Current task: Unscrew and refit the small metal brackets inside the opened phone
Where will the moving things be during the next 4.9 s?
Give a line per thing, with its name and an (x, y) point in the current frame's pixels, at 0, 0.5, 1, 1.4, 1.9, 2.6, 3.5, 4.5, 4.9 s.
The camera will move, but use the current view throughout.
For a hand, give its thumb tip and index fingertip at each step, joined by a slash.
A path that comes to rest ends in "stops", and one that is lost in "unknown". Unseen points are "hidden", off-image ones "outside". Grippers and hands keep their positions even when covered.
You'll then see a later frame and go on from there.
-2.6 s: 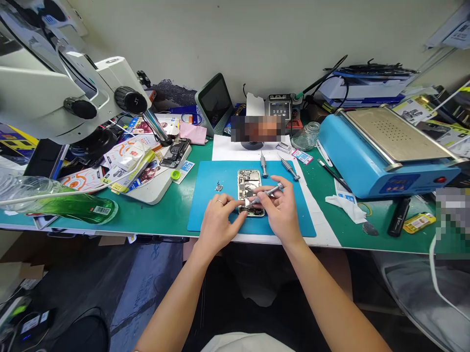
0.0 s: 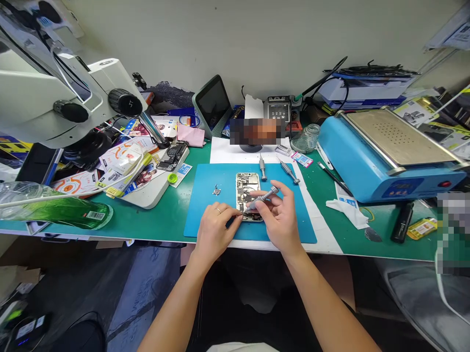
silver precision screwdriver: (262, 198) (264, 198) (264, 197) (264, 199) (257, 202) (250, 207) (244, 208) stops
left hand: (241, 213)/(241, 217) (241, 214)/(242, 215) (240, 214)/(242, 215) (232, 209)/(235, 206) stops
right hand: (257, 201)/(268, 183) (258, 200)/(270, 182) (258, 199)/(270, 181) (257, 203)/(268, 184) (250, 209)/(257, 188) (245, 214)/(247, 194) (247, 214)/(240, 197) stops

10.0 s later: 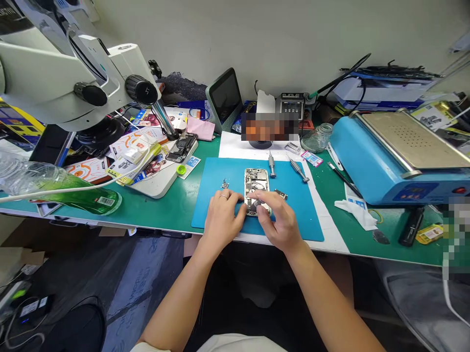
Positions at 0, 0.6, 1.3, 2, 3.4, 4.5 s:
silver precision screwdriver: (255, 203) (258, 200) (256, 201) (254, 200) (284, 192) (291, 190)
right hand: (258, 206)/(252, 193) (258, 206)/(255, 189) (253, 207)/(252, 193) (254, 206)/(252, 190) (282, 191)/(292, 173) (281, 192)/(291, 177)

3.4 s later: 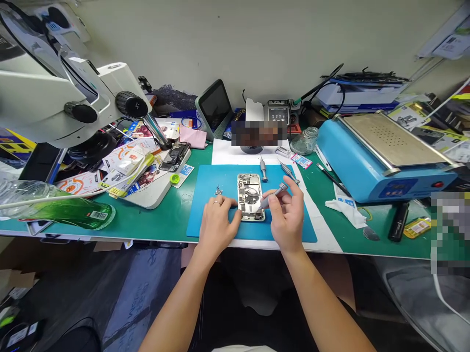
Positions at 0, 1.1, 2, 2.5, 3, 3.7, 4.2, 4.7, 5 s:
silver precision screwdriver: (273, 196) (279, 194) (276, 196) (281, 173) (273, 167) stops
silver precision screwdriver: (288, 171) (288, 171) (288, 171) hidden hidden (286, 170) (276, 171) stops
right hand: (271, 195)/(280, 176) (270, 195)/(279, 180) (273, 198)/(284, 181) (282, 175)/(273, 181) (279, 171)/(267, 175) (290, 180)/(290, 180) (279, 188)/(278, 189) (274, 200)/(272, 199) (275, 203)/(272, 201)

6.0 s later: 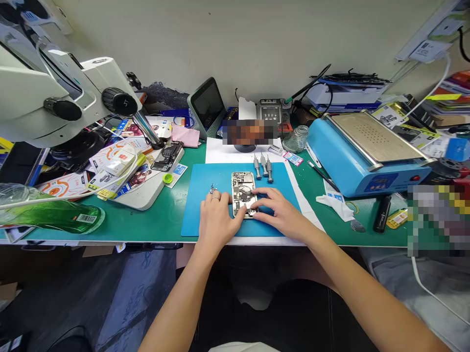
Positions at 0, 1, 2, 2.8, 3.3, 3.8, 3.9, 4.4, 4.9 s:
silver precision screwdriver: (264, 165) (264, 165) (264, 165) (264, 165) (264, 165) (264, 165) (264, 165) (280, 178) (284, 192)
silver precision screwdriver: (269, 169) (269, 169) (269, 169) (269, 169) (269, 169) (270, 165) (270, 165) (280, 167) (280, 167)
left hand: (240, 205)/(231, 205) (239, 206)/(232, 206) (240, 206)/(232, 206) (240, 206)/(232, 205) (241, 206)/(232, 205) (240, 206)/(231, 205) (240, 206)/(231, 205) (241, 205)/(231, 205) (253, 222)/(252, 207)
right hand: (253, 213)/(251, 213) (255, 210)/(254, 214) (255, 210)/(255, 215) (255, 209)/(255, 214) (273, 186)/(267, 184) (268, 177)/(262, 172) (268, 176)/(262, 173) (274, 181)/(275, 181) (288, 183)/(283, 184)

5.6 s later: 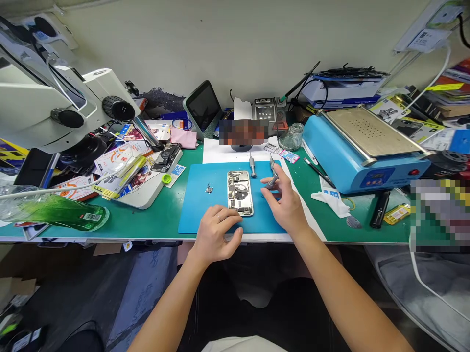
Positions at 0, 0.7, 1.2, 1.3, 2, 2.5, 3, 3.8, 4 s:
silver precision screwdriver: (272, 183) (275, 185) (271, 186) (272, 187) (266, 191) stops
left hand: (241, 226)/(244, 221) (245, 222)/(247, 207) (244, 223)/(247, 210) (245, 223)/(248, 210) (245, 222)/(247, 212) (244, 222)/(248, 212) (244, 221)/(248, 212) (240, 210)/(244, 209) (240, 208)/(243, 208)
right hand: (264, 189)/(272, 163) (265, 192)/(279, 163) (261, 193)/(269, 171) (261, 193)/(268, 172) (259, 197)/(264, 177) (256, 200)/(263, 184) stops

